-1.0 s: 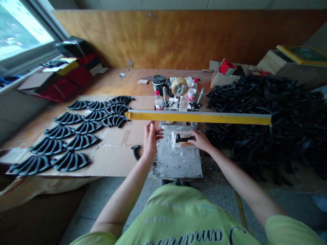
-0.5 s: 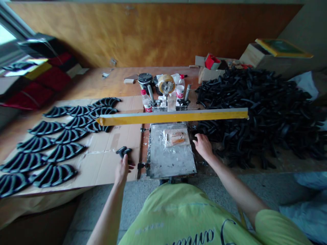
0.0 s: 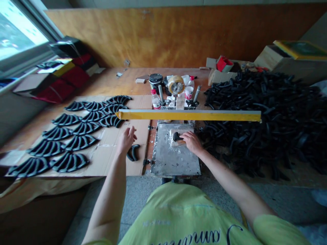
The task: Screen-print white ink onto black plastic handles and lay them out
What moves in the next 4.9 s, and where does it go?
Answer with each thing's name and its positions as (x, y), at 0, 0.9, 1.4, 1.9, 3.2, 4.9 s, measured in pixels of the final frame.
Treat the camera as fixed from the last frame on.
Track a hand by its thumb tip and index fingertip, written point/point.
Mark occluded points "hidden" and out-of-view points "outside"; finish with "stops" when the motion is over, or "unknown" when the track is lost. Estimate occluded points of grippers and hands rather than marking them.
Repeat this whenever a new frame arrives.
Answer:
screen-printing frame with yellow taped edge: (184, 115) (178, 149) (179, 149) (181, 141) (185, 118) (181, 145)
small ink-covered squeegee: hidden (176, 125) (174, 139) (176, 123) stops
black plastic handle: (180, 137) hidden hidden hidden (125, 155) (120, 157)
left hand: (134, 127)/(137, 132) (158, 147)/(156, 141) (157, 147)/(155, 141) (146, 130)/(152, 130) (127, 146)/(127, 152) (148, 135)/(154, 136)
right hand: (184, 140)/(179, 138) (179, 128)/(178, 128) (179, 139)/(178, 140) (197, 108)/(196, 103) (207, 138)/(203, 135) (201, 127)/(198, 124)

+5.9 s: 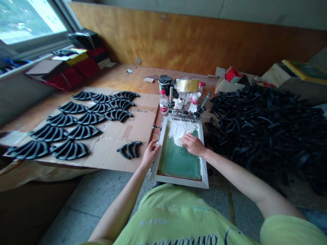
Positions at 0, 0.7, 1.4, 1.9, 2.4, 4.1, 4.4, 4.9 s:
screen-printing frame with yellow taped edge: (181, 151) (196, 116) (193, 119) (193, 119) (185, 144) (196, 119) (191, 119) (191, 119)
small ink-covered squeegee: (180, 141) hidden hidden hidden (184, 126) stops
black plastic handle: hidden (184, 140) (116, 159) (116, 155) stops
black plastic handle: hidden hidden hidden (189, 138) hidden (184, 140) (181, 140) (109, 167)
left hand: (161, 145)/(159, 141) (153, 113)/(160, 114) (120, 156)/(124, 161) (139, 130)/(141, 133) (154, 129)/(161, 132) (155, 110)/(161, 112) (172, 144)/(175, 147) (109, 165)/(115, 170)
right hand: (184, 141)/(182, 141) (195, 136)/(195, 132) (212, 144)/(206, 142) (190, 141)/(188, 138) (203, 132)/(200, 132) (201, 130)/(201, 128) (185, 143)/(185, 142) (133, 153)/(134, 150)

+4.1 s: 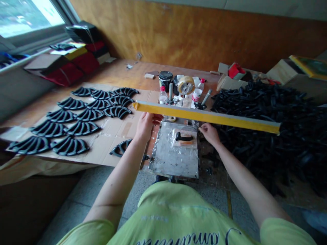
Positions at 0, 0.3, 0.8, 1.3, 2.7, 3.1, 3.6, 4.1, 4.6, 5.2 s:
screen-printing frame with yellow taped edge: (195, 117) (190, 117) (190, 117) (190, 117) (190, 117) (190, 117) (190, 121) (183, 148) (180, 149) (181, 150)
black plastic handle: (136, 145) (136, 145) (131, 145) (126, 143) (122, 125) stops
black plastic handle: (128, 146) (128, 146) (128, 146) (123, 143) (118, 125) stops
black plastic handle: (123, 146) (123, 146) (123, 146) (116, 143) (112, 124) stops
black plastic handle: (115, 152) (115, 152) (115, 152) (110, 145) (107, 125) stops
black plastic handle: (183, 138) (181, 138) (108, 164) (104, 146) (101, 127) stops
black plastic handle: hidden hidden hidden hidden hidden (201, 136) (182, 138) hidden hidden hidden
left hand: (153, 107)/(159, 110) (170, 142)/(173, 145) (108, 162)/(114, 167) (109, 147)/(107, 148) (140, 144)/(133, 138) (153, 146)/(146, 139) (149, 120)/(147, 116) (156, 136)/(160, 136) (159, 145)/(158, 140) (160, 143)/(158, 138)
right hand: (200, 128)/(200, 126) (184, 142)/(184, 140) (132, 150)/(133, 147) (125, 155)/(125, 148) (209, 158)/(205, 156) (207, 136)/(207, 135) (180, 144)/(179, 135) (204, 128)/(201, 125) (184, 130)/(183, 131) (181, 132)/(179, 128)

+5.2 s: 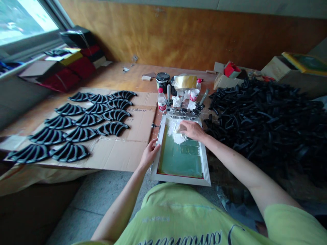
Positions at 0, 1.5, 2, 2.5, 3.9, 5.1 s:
screen-printing frame with yellow taped edge: (182, 150) (189, 116) (188, 136) (180, 148) (193, 116) (189, 117)
left hand: (161, 145)/(159, 140) (140, 150)/(134, 155) (152, 120)/(161, 125) (161, 145)/(159, 139) (151, 111)/(159, 112) (138, 125)/(142, 128)
right hand: (181, 133)/(179, 128) (202, 145)/(201, 141) unknown

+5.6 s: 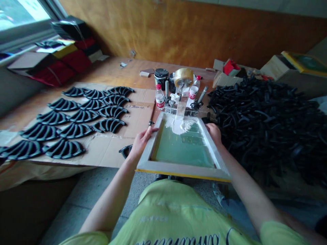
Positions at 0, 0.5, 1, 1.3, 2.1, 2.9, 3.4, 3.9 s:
screen-printing frame with yellow taped edge: (182, 142) (178, 146) (179, 146) (179, 146) (187, 113) (187, 113) (190, 112) (182, 140)
small ink-covered squeegee: (179, 122) (177, 126) (177, 136) (178, 119) hidden hidden hidden (179, 123)
black plastic handle: hidden hidden hidden hidden (163, 146) (121, 154) stops
left hand: (153, 128)/(159, 130) (158, 142)/(155, 137) (158, 142)/(155, 137) (156, 139)/(155, 134) (165, 146)/(169, 151) (123, 154)/(121, 161) (144, 108)/(148, 114) (150, 127)/(156, 128)
right hand: (206, 124)/(202, 121) (181, 129)/(179, 129) (182, 135)/(180, 136) (180, 122)/(177, 112) (174, 152)/(171, 149) (214, 134)/(208, 131) (181, 137)/(177, 132) unknown

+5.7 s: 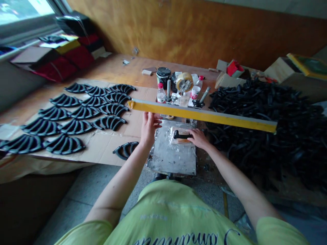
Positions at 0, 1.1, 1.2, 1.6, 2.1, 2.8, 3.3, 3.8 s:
screen-printing frame with yellow taped edge: (193, 114) (201, 115) (201, 115) (194, 113) (183, 143) (179, 147) (180, 147) (193, 113)
small ink-covered squeegee: (180, 124) (180, 124) (180, 124) (180, 124) (180, 124) (177, 139) (179, 124) hidden
black plastic handle: (182, 135) (114, 154) (115, 153) (112, 156) stops
black plastic handle: hidden hidden (204, 137) (179, 136) hidden hidden hidden (181, 136)
left hand: (154, 114)/(159, 114) (117, 154)/(117, 160) (120, 150)/(121, 156) (146, 107)/(154, 111) (150, 127)/(157, 127) (158, 142)/(155, 136) (158, 141)/(155, 135) (150, 104)/(158, 110)
right hand: (191, 136)/(189, 131) (207, 140)/(204, 139) (204, 141)/(201, 138) (183, 139)/(179, 136) unknown

